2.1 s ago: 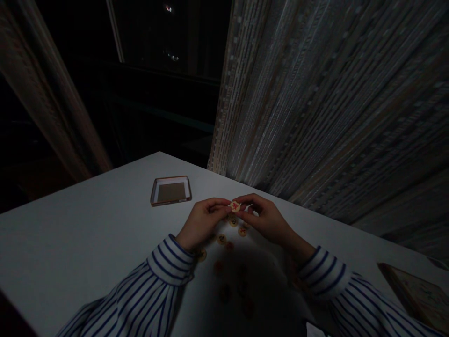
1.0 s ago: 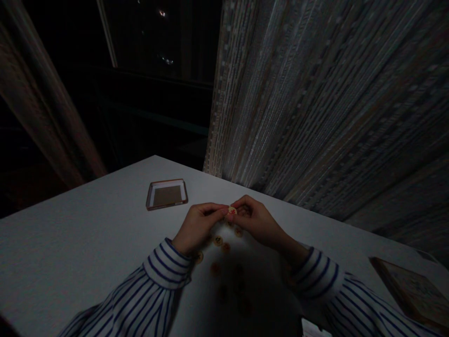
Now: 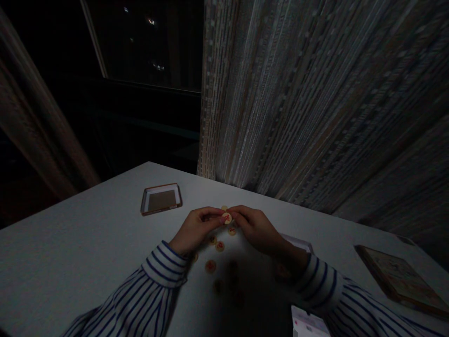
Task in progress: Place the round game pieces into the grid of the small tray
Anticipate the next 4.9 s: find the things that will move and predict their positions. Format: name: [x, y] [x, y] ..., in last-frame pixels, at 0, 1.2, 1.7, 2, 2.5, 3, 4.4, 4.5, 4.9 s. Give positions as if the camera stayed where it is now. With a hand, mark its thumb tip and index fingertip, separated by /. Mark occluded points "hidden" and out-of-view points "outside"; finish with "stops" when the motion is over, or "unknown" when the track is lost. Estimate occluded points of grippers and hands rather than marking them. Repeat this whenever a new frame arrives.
round wooden game piece with red character: [227, 218] [280, 263] [303, 263] [315, 263] [325, 257] [321, 249] [314, 262] stops
left hand: [230, 219]/[228, 215] [279, 264]/[277, 255] [301, 262]/[296, 253] [317, 264]/[313, 255] [318, 256]/[313, 251] [286, 257]/[284, 252] [283, 272]/[283, 262] stops
right hand: [232, 214]/[221, 216] [288, 271]/[275, 258] [304, 278]/[297, 256] [312, 273]/[308, 256] [325, 267]/[317, 249] [325, 256]/[315, 244] [318, 267]/[309, 261] [317, 267]/[308, 262] [317, 266]/[310, 266]

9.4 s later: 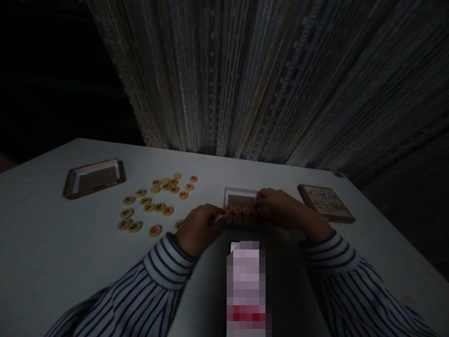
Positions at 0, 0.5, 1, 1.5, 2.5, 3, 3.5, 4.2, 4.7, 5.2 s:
left hand: [223, 219]/[225, 213] [223, 219]/[225, 213] [215, 208]/[220, 208] [213, 203]/[215, 205] [206, 208]/[208, 204] [162, 181]/[163, 183] [150, 186]/[152, 185] [155, 189]/[154, 191] [150, 183]/[154, 184] [142, 173]/[148, 171]
right hand: [261, 214]/[255, 211] [260, 212]/[255, 208] [263, 185]/[258, 180] [263, 184]/[253, 175] [229, 183]/[222, 178] [224, 188]/[217, 183] [202, 187]/[196, 183] [182, 184]/[180, 181] stops

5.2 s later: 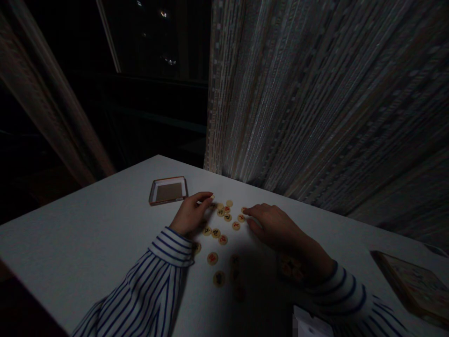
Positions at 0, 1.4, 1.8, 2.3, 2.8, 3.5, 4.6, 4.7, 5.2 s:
round wooden game piece with black character: [212, 198] [215, 203] [216, 207] [216, 205] [214, 205] [217, 215] [228, 204] stops
left hand: [213, 198]/[213, 195] [213, 199]/[216, 201] [217, 201]/[218, 205] [214, 204]/[216, 204] [209, 201]/[211, 203] [190, 193]/[192, 193] [195, 196]/[197, 196] stops
right hand: [250, 220]/[242, 215] [236, 215]/[230, 210] [221, 207]/[215, 206] [219, 209]/[213, 203] [215, 212]/[212, 205] [213, 218]/[214, 215] [234, 203]/[227, 204] stops

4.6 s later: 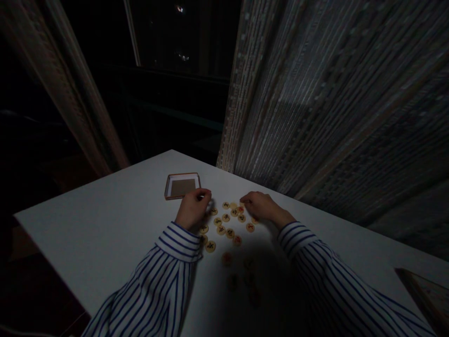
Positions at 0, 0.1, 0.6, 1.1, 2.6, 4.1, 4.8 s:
right hand: [248, 203]/[240, 204] [247, 205]/[240, 207] [246, 205]/[241, 207] [245, 199]/[241, 195] [246, 203]/[242, 195] [249, 204]/[247, 201] [248, 208]/[246, 207]

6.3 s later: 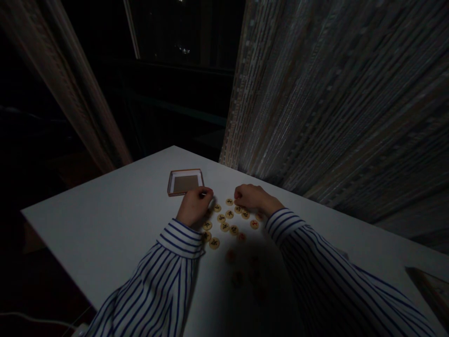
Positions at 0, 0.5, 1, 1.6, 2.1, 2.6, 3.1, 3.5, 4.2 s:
round wooden game piece with red character and plain back: [236, 200] [236, 199] [231, 192] [229, 192] [229, 194] [234, 191] [237, 200] [243, 208] [289, 229]
left hand: [212, 192]/[213, 193] [213, 192]/[214, 193] [218, 194]/[216, 191] [228, 199]/[226, 190] [229, 200]/[229, 193] [234, 198]/[233, 188] [242, 203]/[237, 196] [249, 207]/[244, 202] [302, 234]/[288, 222]
right hand: [238, 203]/[236, 201] [238, 200]/[235, 199] [232, 191]/[230, 192] [230, 190]/[228, 192] [231, 193]/[230, 194] [237, 193]/[233, 189] [251, 208]/[239, 203] [325, 272]/[308, 259] [413, 303]/[383, 283]

